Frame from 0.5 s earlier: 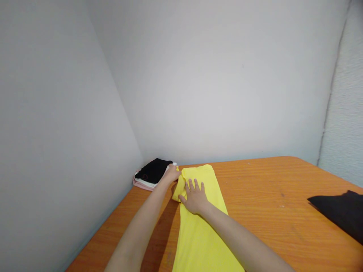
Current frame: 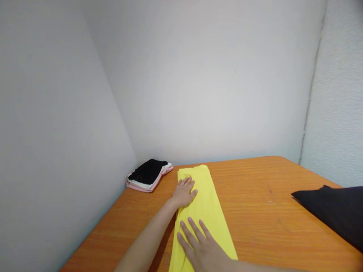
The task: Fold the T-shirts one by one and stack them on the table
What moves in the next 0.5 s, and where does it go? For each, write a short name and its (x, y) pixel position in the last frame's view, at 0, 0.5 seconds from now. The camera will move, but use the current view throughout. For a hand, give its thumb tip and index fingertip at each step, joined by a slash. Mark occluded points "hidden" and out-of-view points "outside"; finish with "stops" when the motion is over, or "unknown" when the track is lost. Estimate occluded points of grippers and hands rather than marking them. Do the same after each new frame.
left hand: (196, 190)/(194, 182) (180, 249)/(195, 232)

